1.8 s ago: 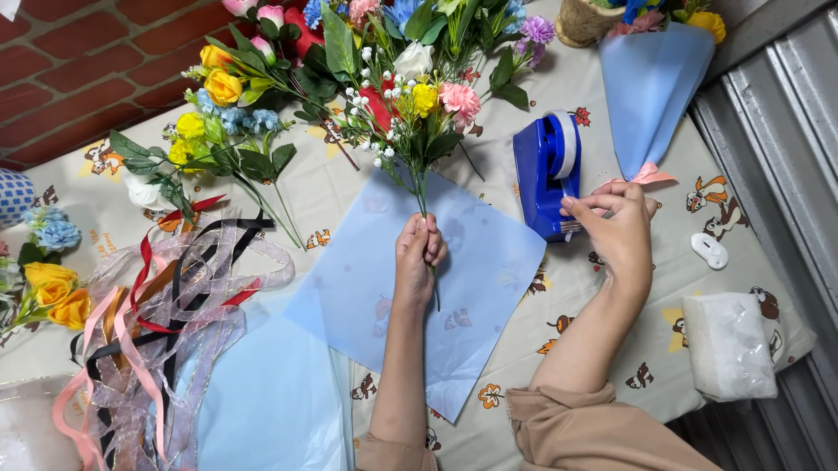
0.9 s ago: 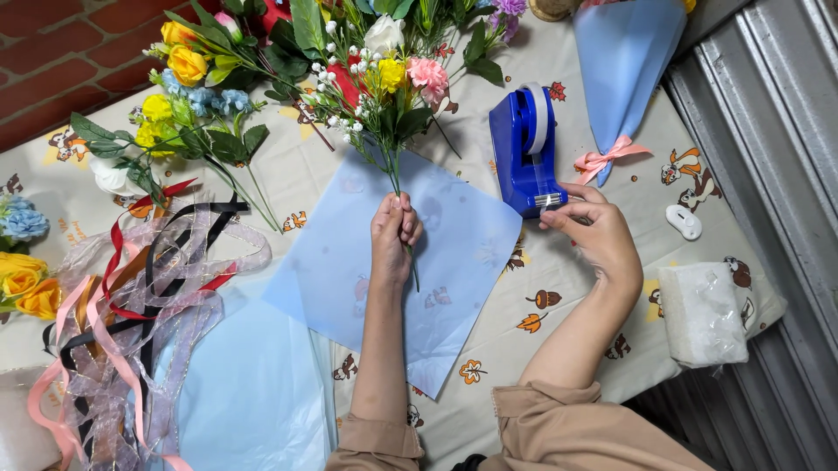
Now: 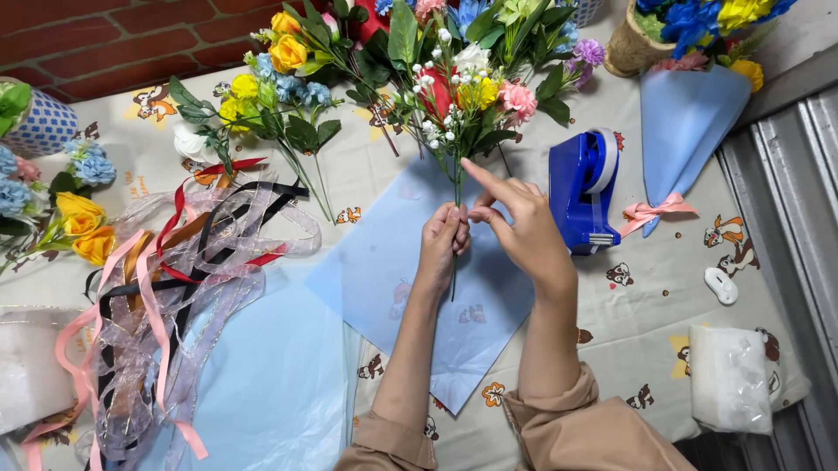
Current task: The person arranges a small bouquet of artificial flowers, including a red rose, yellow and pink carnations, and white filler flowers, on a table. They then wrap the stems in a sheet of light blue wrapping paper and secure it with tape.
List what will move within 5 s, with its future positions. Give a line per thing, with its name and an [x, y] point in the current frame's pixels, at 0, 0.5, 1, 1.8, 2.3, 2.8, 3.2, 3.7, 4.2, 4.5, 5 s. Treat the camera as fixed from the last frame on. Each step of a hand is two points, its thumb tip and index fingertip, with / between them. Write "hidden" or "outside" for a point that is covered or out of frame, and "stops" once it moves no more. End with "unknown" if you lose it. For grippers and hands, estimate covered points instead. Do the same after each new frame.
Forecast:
small mixed bouquet with red rose: [461, 115] [487, 123] [494, 121] [480, 115] [500, 123] [500, 123] [507, 129] [509, 149] [512, 165] [505, 174] [482, 146]
left hand: [457, 207]/[464, 218] [463, 209]/[474, 221] [464, 210]/[474, 224] [459, 210]/[466, 226] [469, 219]/[476, 233] [470, 219]/[475, 234] [474, 224]/[474, 238] [474, 236]/[468, 251] [469, 247]/[460, 260] [467, 248]/[457, 263] [460, 236]/[452, 248]
right hand: [467, 210]/[464, 166] [465, 198]/[487, 179] [464, 199]/[487, 181] [466, 201]/[472, 196] [476, 205]/[483, 199] [478, 213]/[480, 204] [473, 218]/[482, 215] [480, 222]/[477, 222] [480, 229]/[465, 233] [476, 235]/[438, 222] [466, 213]/[460, 212]

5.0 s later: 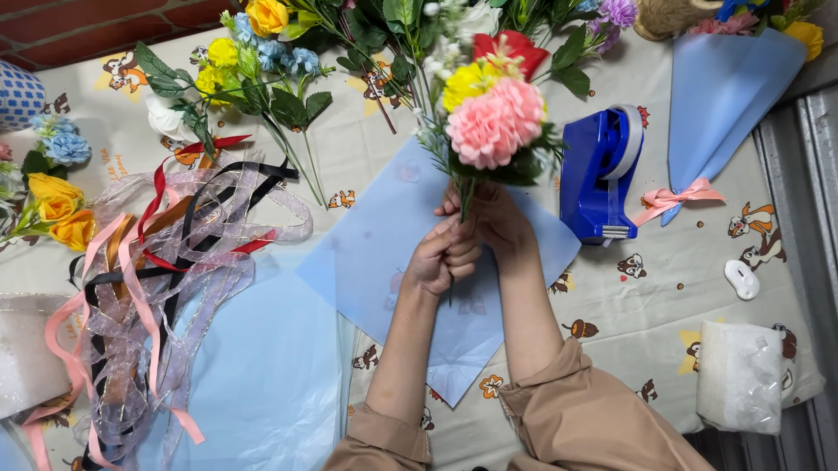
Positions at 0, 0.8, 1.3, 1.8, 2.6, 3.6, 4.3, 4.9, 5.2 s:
small mixed bouquet with red rose: [487, 124] [453, 96] [450, 91] [429, 96] [431, 95] [473, 95] [474, 93] [471, 93] [464, 89]
left hand: [460, 225]/[451, 239] [448, 194]/[452, 208] [445, 191]/[455, 203] [435, 188]/[445, 198] [433, 189]/[447, 201] [460, 197]/[468, 213] [463, 202]/[467, 216] [463, 198]/[472, 212] [452, 199]/[470, 207]
right hand: [468, 200]/[461, 197] [463, 179]/[470, 165] [454, 182]/[466, 165] [438, 181]/[451, 156] [459, 165]/[455, 158] [456, 178]/[450, 171] [462, 181]/[457, 182] [466, 181]/[470, 177] [462, 181]/[463, 179]

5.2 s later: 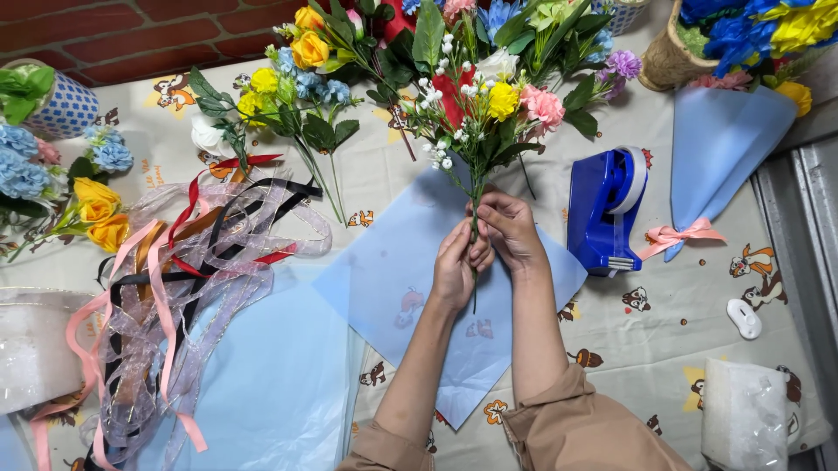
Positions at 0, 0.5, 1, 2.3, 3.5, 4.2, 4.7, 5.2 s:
small mixed bouquet with red rose: [484, 124] [528, 126] [488, 178] [507, 248] [475, 240] [460, 230] [465, 234] [459, 232]
left hand: [468, 222]/[484, 231] [487, 250]/[505, 246] [481, 300]/[495, 308] [491, 366]/[490, 356] [469, 352]/[464, 333] [470, 352]/[468, 334] [473, 355]/[483, 347] [470, 352]/[481, 347]
right hand: [478, 207]/[478, 205] [500, 215]/[495, 212] [479, 293]/[478, 278] [480, 335]/[488, 320] [485, 312]/[485, 300] [470, 309]/[472, 297] stops

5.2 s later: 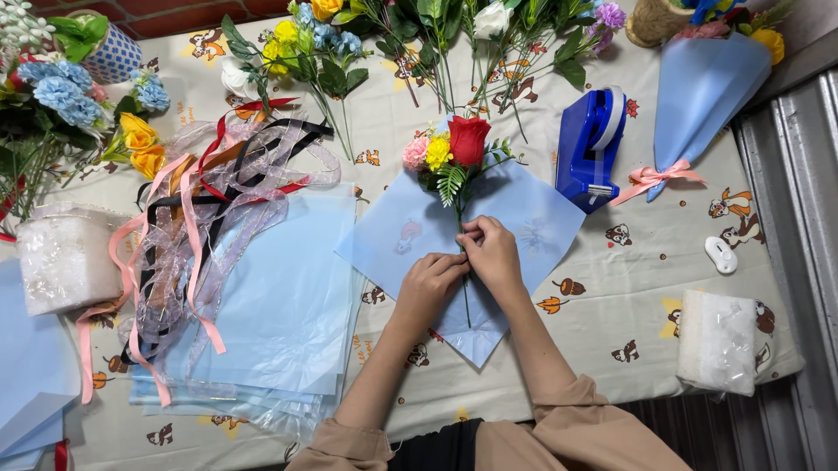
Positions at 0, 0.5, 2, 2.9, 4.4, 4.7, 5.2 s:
small mixed bouquet with red rose: [453, 164] [431, 144] stops
light blue wrapping paper sheet: [461, 237] [461, 237] [461, 234] [461, 235] [447, 213] stops
left hand: [460, 272]/[470, 267] [464, 270]/[464, 267] [470, 290]/[467, 268] [468, 290]/[468, 269] [458, 268]/[453, 245] stops
right hand: [460, 238]/[465, 231] [479, 270]/[476, 254] [473, 306]/[484, 284] [472, 304]/[472, 301] [466, 269]/[464, 262] [463, 284]/[460, 278] [466, 277]/[463, 273]

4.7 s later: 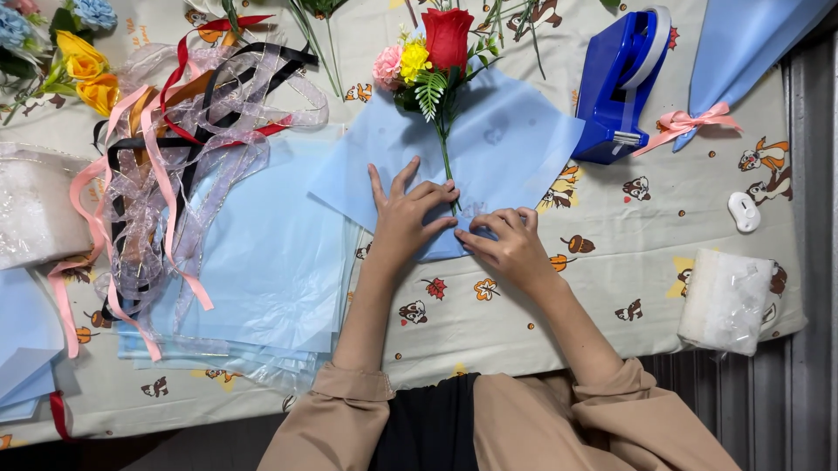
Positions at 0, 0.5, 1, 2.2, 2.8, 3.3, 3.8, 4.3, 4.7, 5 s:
piece of clear tape: hidden hidden hidden [624, 150] [636, 160] [472, 201] [454, 215] [453, 217] [454, 214] hidden
left hand: [456, 222]/[455, 197] [454, 219]/[457, 194] [453, 220]/[454, 196] [452, 221]/[456, 199] [449, 220]/[452, 197] [452, 220]/[452, 198] [450, 220]/[450, 200] [449, 219]/[451, 200] [448, 235]/[454, 200] [456, 239]/[454, 198]
right hand: [462, 242]/[459, 235] [466, 235]/[463, 230] [631, 125]/[629, 116] [622, 149]/[618, 156] [645, 159]/[636, 164] [469, 220]/[472, 170] [458, 225]/[457, 176] [467, 236]/[460, 205] [482, 242]/[458, 211] [477, 236]/[449, 202]

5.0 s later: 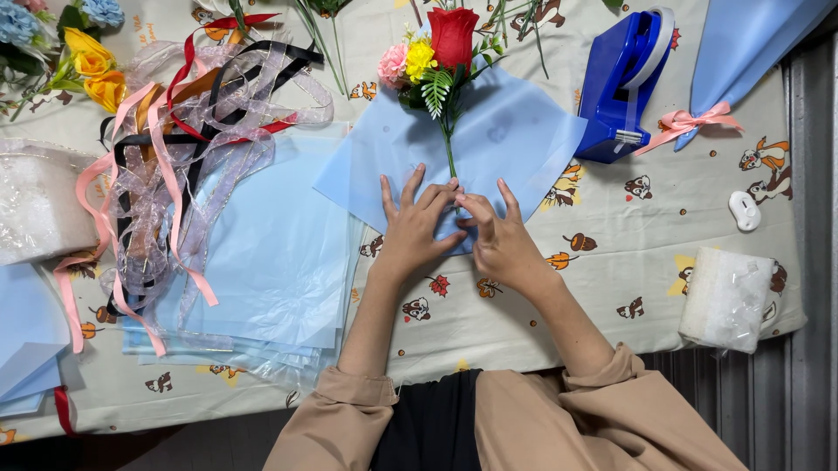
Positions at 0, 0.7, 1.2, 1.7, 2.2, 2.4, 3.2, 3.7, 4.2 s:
right hand: [484, 233]/[457, 199] [471, 210]/[472, 211] [461, 215]/[468, 188] [469, 212]/[465, 188] [486, 208]/[487, 197] [504, 240]/[468, 222] [509, 231]/[468, 217] [495, 223]/[476, 216] [486, 251]/[483, 238]

